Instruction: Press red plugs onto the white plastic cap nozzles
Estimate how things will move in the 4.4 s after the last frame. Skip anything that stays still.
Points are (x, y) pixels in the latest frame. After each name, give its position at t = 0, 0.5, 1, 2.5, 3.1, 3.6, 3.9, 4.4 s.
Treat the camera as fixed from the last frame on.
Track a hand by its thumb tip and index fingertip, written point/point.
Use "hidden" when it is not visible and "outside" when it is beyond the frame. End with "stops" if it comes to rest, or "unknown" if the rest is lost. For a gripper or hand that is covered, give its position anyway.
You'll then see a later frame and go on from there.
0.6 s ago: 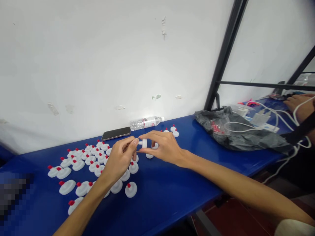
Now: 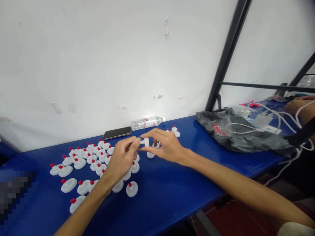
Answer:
white plastic cap with red plug: (146, 142) (144, 140) (150, 144) (142, 148) (144, 154) stops
left hand: (142, 138)/(135, 155) (141, 141)/(137, 154) (146, 144)/(143, 153) (140, 146)/(141, 146) (142, 149)/(146, 147) (142, 147)/(145, 144) (143, 146)/(143, 132) (126, 136)/(120, 120)
right hand: (141, 149)/(142, 138) (141, 141)/(144, 148) (143, 134)/(150, 153) (152, 131)/(148, 132) (152, 131)/(148, 132) (163, 117)/(160, 123) (169, 114)/(166, 124) (156, 124)/(147, 132)

